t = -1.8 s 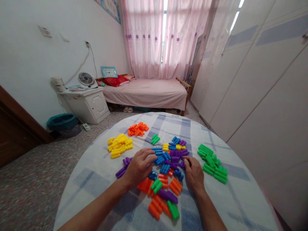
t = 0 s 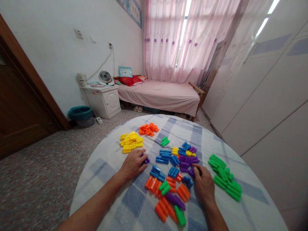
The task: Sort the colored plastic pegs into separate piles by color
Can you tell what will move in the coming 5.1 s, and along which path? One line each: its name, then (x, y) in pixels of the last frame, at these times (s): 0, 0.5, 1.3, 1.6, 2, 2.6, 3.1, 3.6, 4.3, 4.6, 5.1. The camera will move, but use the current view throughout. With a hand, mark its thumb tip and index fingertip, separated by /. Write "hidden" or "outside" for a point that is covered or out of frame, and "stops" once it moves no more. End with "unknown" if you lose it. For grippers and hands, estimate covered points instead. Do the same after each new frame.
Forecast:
pile of orange pegs: (149, 130) (149, 130) (151, 129) (155, 128) stops
pile of yellow pegs: (131, 141) (131, 141) (131, 141) (131, 141) (131, 141) (135, 141) (139, 138) stops
left hand: (147, 164)/(150, 158) (143, 169)/(147, 156) (149, 136)/(145, 127) (153, 135)/(150, 127) (152, 131)/(151, 124) (129, 131)/(131, 131) (136, 132)/(130, 127) (141, 144)/(139, 135) (138, 163)/(142, 160) (154, 161)/(156, 157) (156, 150)/(160, 150)

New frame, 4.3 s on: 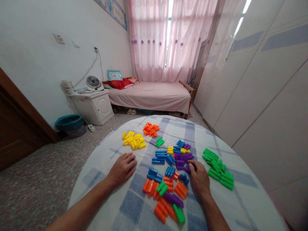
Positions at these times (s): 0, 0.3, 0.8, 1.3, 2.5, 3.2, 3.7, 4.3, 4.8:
orange peg block: (168, 184) (168, 184) (168, 184) (168, 184) (168, 184) (170, 183) (161, 157) (153, 131) hidden
left hand: (134, 168)/(138, 164) (149, 164)/(152, 159) (151, 152)/(155, 152) (155, 156)/(158, 158) (155, 157)/(157, 159) (171, 189)/(170, 181) (166, 158)/(165, 158) (159, 133)/(158, 130) (148, 195)/(151, 182)

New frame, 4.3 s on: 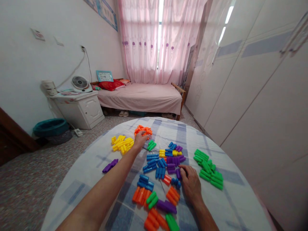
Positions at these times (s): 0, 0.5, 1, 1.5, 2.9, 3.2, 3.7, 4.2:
orange peg block: (139, 195) (139, 195) (137, 191) (144, 147) (153, 133) (153, 133) (153, 133) hidden
orange double peg: (146, 198) (146, 198) (146, 198) (146, 198) (145, 197) (143, 165) (146, 137) hidden
left hand: (150, 136)/(149, 132) (138, 204)/(141, 189) (138, 199)/(142, 185) (149, 150)/(147, 145) (145, 207)/(148, 196) (144, 172)/(144, 164) (151, 140)/(149, 136) (165, 172)/(167, 169)

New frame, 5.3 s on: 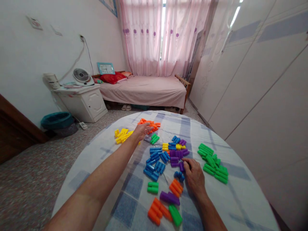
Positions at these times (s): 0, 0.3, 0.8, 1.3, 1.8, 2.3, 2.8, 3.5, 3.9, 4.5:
orange triple peg block: (176, 188) (176, 188) (178, 187) (149, 138) (146, 122) hidden hidden hidden hidden hidden
left hand: (153, 125)/(152, 125) (168, 161)/(169, 159) (178, 193)/(178, 183) (150, 134)/(150, 136) (151, 126)/(150, 126) (155, 208)/(160, 197) (154, 222)/(161, 210) (154, 132)/(155, 125) unknown

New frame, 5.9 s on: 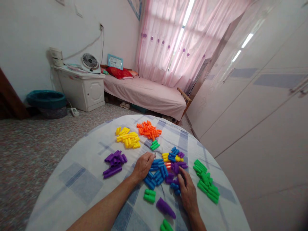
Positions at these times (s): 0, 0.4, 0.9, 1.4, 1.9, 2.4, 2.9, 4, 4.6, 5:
purple peg block: hidden hidden hidden hidden (170, 177) (172, 178) (166, 170) (112, 151) (112, 151) (107, 152)
purple peg block: (170, 178) (170, 178) (170, 178) (170, 178) (170, 178) (170, 178) (170, 178) (166, 183) (129, 156) (124, 160)
purple peg block: (175, 168) (173, 173) (176, 178) stops
left hand: (154, 155)/(157, 160) (154, 155)/(157, 161) (154, 155)/(157, 161) (157, 159)/(157, 163) (162, 168)/(166, 165) (170, 187)/(175, 178) (166, 171)/(170, 165) (167, 188)/(175, 181) (135, 160)/(137, 150) (111, 151)/(111, 145)
right hand: (180, 176)/(179, 168) (181, 176)/(178, 170) (184, 176)/(185, 169) (181, 177)/(178, 172) (187, 175)/(183, 171) (186, 176)/(182, 171) stops

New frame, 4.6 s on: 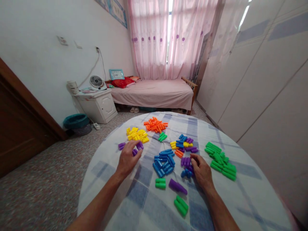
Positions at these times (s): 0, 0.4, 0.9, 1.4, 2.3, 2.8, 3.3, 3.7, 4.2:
purple peg block: (122, 146) (120, 149) (119, 153) (118, 156) (118, 156) (118, 156) (118, 156) (118, 156) hidden
purple peg block: (186, 162) (186, 162) (186, 162) (188, 164) (127, 152) (126, 151) (126, 151) (126, 151) hidden
purple peg block: (190, 169) (190, 169) (190, 169) (190, 169) (190, 169) (190, 169) (194, 171) (156, 148) (130, 148)
left hand: (142, 150)/(142, 142) (124, 147)/(124, 143) (127, 143)/(128, 142) (187, 164)/(193, 160) (132, 150)/(131, 145) (189, 165)/(194, 160) (195, 175)/(192, 169) (159, 151)/(157, 147) (133, 145)/(131, 144)
right hand: (193, 159)/(190, 155) (193, 159)/(190, 155) (193, 158)/(190, 155) (195, 156)/(190, 154) (194, 156)/(190, 155) (199, 155)/(191, 154) stops

